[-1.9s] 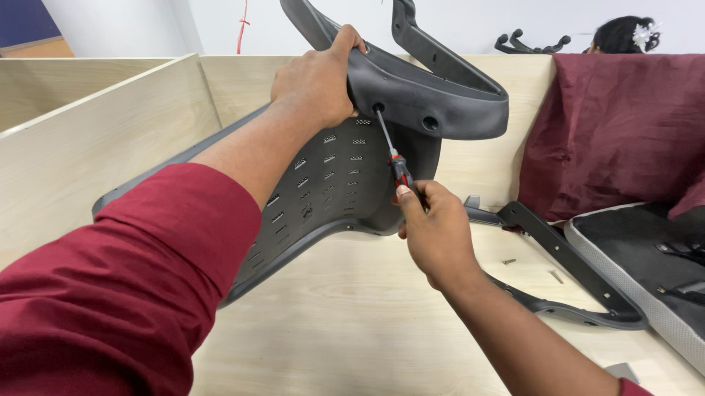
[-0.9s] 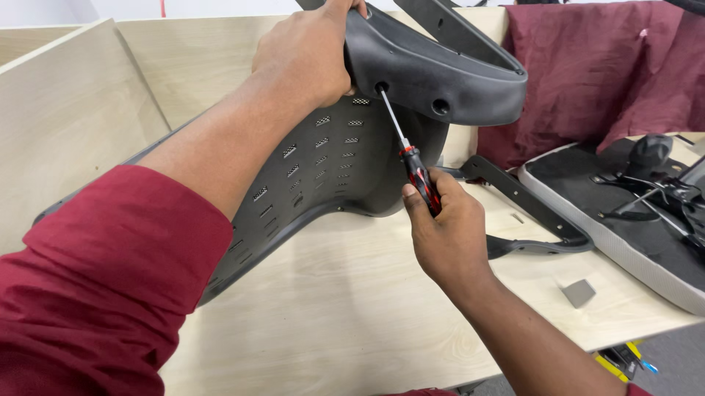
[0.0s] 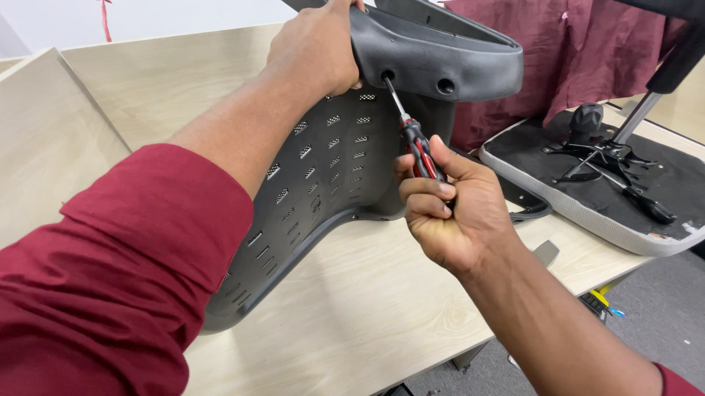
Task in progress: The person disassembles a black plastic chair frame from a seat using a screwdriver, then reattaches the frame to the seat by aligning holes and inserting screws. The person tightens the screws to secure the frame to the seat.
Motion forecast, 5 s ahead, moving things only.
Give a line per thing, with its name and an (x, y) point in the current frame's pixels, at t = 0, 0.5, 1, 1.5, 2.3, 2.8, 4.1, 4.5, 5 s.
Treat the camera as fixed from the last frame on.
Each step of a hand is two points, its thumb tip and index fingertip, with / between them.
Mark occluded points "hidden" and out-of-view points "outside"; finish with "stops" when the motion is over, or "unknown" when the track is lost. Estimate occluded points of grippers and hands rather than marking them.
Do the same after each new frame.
red and black screwdriver: (412, 132) (415, 124) (416, 124) (416, 127) (401, 126) (402, 127) (397, 123) (400, 130) (394, 123)
black perforated chair seat shell: (314, 174) (310, 174) (309, 173) (305, 174) (295, 170) stops
black plastic armrest frame: (443, 59) (437, 57) (438, 60) (436, 57) (430, 49) (424, 46) (421, 55) stops
left hand: (351, 82)/(351, 9) (344, 82)/(347, 4) (367, 86)/(345, 4) (364, 88)/(344, 1) (363, 76)/outside (358, 59)/(301, 67) (357, 74)/(292, 61) (356, 74)/(295, 75) (355, 70)/(296, 66)
right hand: (435, 144)/(420, 150) (428, 143)/(423, 141) (433, 159)/(431, 147) (420, 151)/(431, 136) (401, 156)/(405, 150) (411, 147)/(400, 158) (421, 141)/(402, 156) (407, 167)/(417, 155) (422, 148)/(405, 152)

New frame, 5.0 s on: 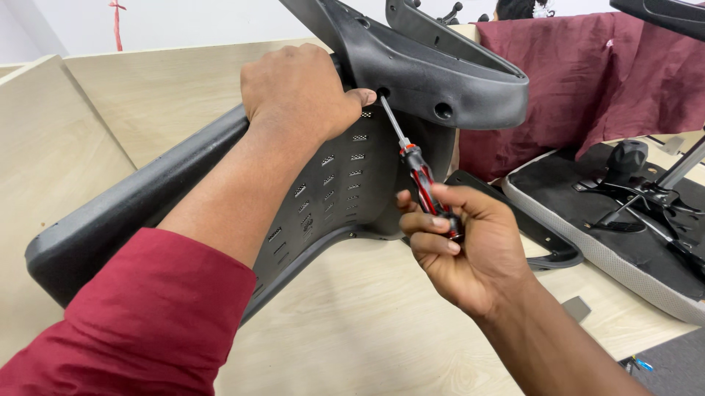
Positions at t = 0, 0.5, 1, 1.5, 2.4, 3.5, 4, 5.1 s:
red and black screwdriver: (411, 156) (407, 151) (485, 180) (519, 121) (525, 117) (540, 146) (553, 119) (560, 115)
black perforated chair seat shell: (300, 196) (297, 195) (297, 193) (300, 196) (315, 203) (331, 177) (315, 199) (261, 237)
black plastic armrest frame: (441, 84) (435, 81) (441, 93) (442, 87) (456, 82) (474, 92) (472, 82) (457, 76)
left hand: (374, 99)/(316, 91) (372, 100)/(306, 94) (374, 106)/(303, 98) (370, 109)/(300, 94) (419, 106)/(419, 13) (447, 114)/(448, 71) (447, 107)/(442, 69) (349, 284)/(341, 301)
right hand: (439, 185)/(420, 187) (440, 170)/(416, 179) (444, 197)/(455, 203) (470, 127)/(476, 117) (481, 118)/(483, 108) (485, 138)/(486, 132) (493, 117)/(494, 123) (501, 115)/(500, 122)

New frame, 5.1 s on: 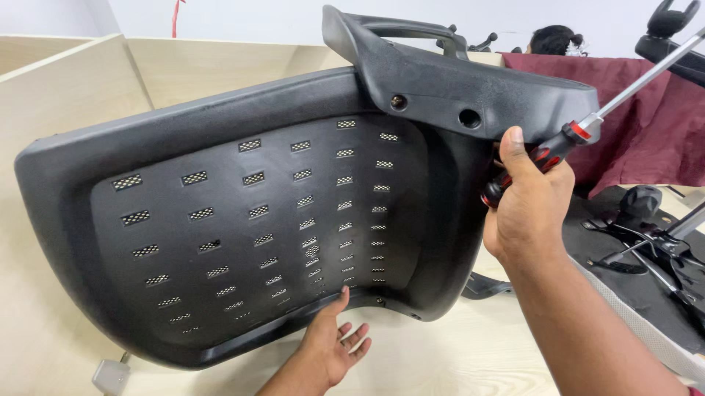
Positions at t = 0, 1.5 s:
red and black screwdriver: (573, 135) (515, 113)
black perforated chair seat shell: (264, 225) (301, 195)
black plastic armrest frame: (468, 88) (439, 80)
left hand: (347, 290)/(339, 307) (411, 103)/(413, 118)
right hand: (510, 131)/(509, 138) (462, 110)/(469, 113)

